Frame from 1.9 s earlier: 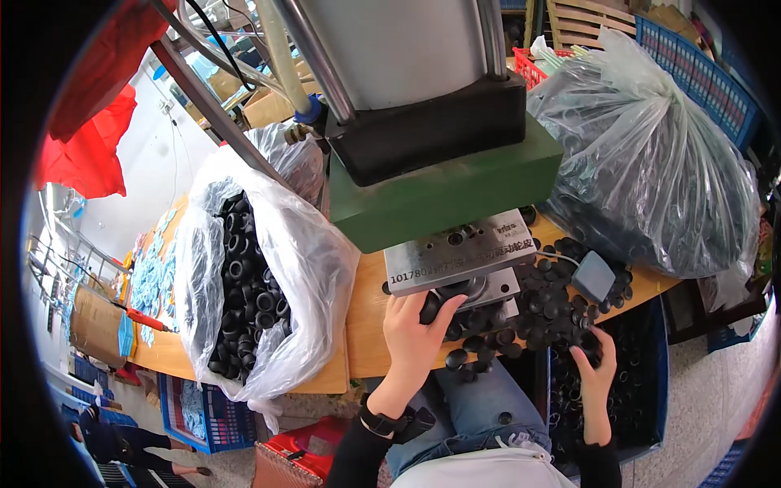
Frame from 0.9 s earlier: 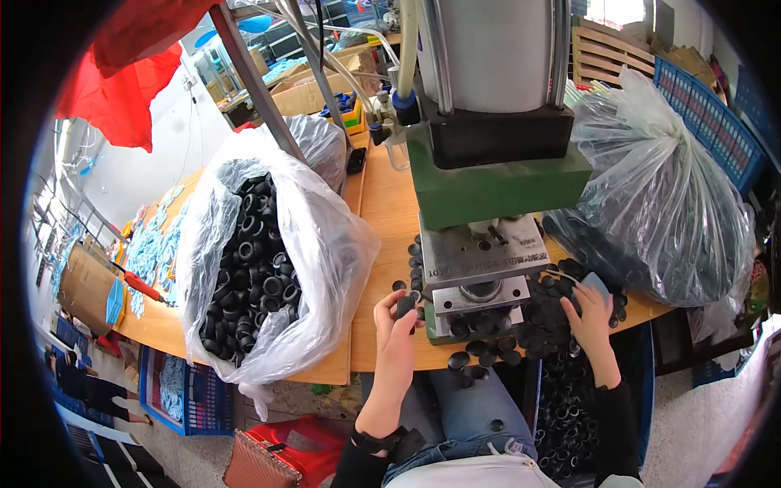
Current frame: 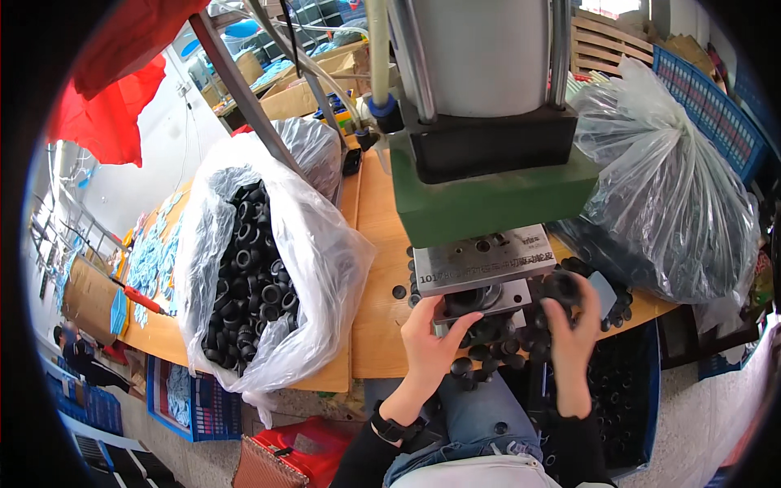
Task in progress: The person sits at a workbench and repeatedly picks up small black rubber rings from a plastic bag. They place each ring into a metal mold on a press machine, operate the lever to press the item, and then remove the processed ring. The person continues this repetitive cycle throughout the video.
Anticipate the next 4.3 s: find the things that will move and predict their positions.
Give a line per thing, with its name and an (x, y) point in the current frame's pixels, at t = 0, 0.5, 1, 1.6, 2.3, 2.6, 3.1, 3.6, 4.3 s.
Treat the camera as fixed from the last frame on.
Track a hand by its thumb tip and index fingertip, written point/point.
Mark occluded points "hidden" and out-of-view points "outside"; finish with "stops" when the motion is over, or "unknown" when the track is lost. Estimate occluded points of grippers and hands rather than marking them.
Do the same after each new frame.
black rubber ring: (463, 301) (482, 296) (513, 282) (508, 289) (616, 394) hidden hidden hidden hidden
black rubber ring: hidden hidden hidden (262, 306) (483, 298) (479, 298) (518, 277) (512, 280) (608, 352)
black rubber ring: hidden hidden hidden hidden hidden hidden hidden (245, 299) (465, 300)
left hand: (476, 315)/(452, 289) (497, 308)/(471, 276) (270, 322)/(257, 314) (269, 318)/(253, 306) (489, 300)/(472, 286) (498, 300)/(482, 282) (315, 325)/(304, 316) (255, 301)/(245, 302) (489, 307)/(474, 278)
right hand: (548, 304)/(572, 277) (587, 319)/(601, 291) (579, 303)/(588, 281) (478, 292)/(500, 266) (605, 393)/(623, 382) (591, 330)/(611, 305) (594, 300)/(605, 278) (493, 289)/(514, 255) (594, 360)/(615, 340)

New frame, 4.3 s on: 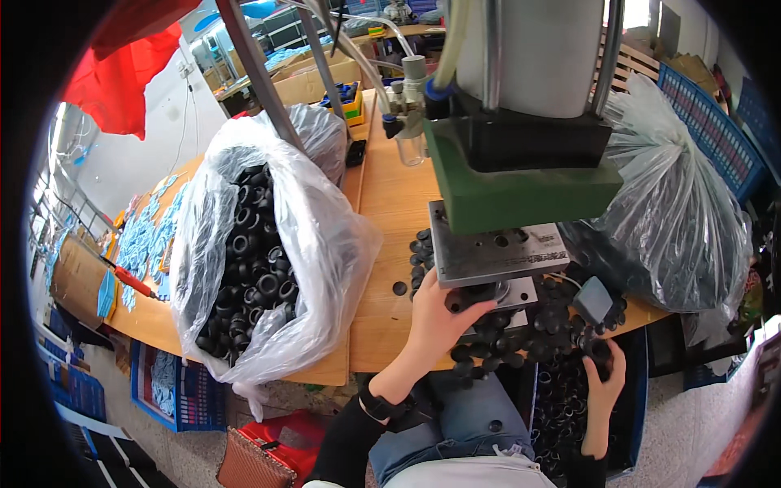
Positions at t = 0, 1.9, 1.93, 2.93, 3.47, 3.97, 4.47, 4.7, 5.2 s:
black rubber ring: (469, 296) (540, 286) (559, 299) hidden hidden hidden hidden hidden hidden
black rubber ring: hidden (321, 277) (347, 289) (483, 292) (513, 273) (506, 275) (557, 295) (611, 364) hidden
black rubber ring: hidden hidden hidden hidden hidden (278, 282) (439, 313) (477, 294) (499, 277)
left hand: (492, 304)/(478, 275) (311, 289)/(302, 263) (331, 297)/(322, 270) (498, 299)/(480, 281) (351, 332)/(331, 323) (293, 286)/(271, 270) (448, 333)/(427, 289) (500, 302)/(483, 271) (518, 292)/(491, 263)
right hand: (588, 361)/(608, 342) (539, 294)/(557, 267) (550, 303)/(568, 277) (570, 314)/(585, 291) (554, 307)/(571, 280) (494, 269)/(519, 239) (542, 312)/(564, 283) (599, 366)/(616, 352) unknown

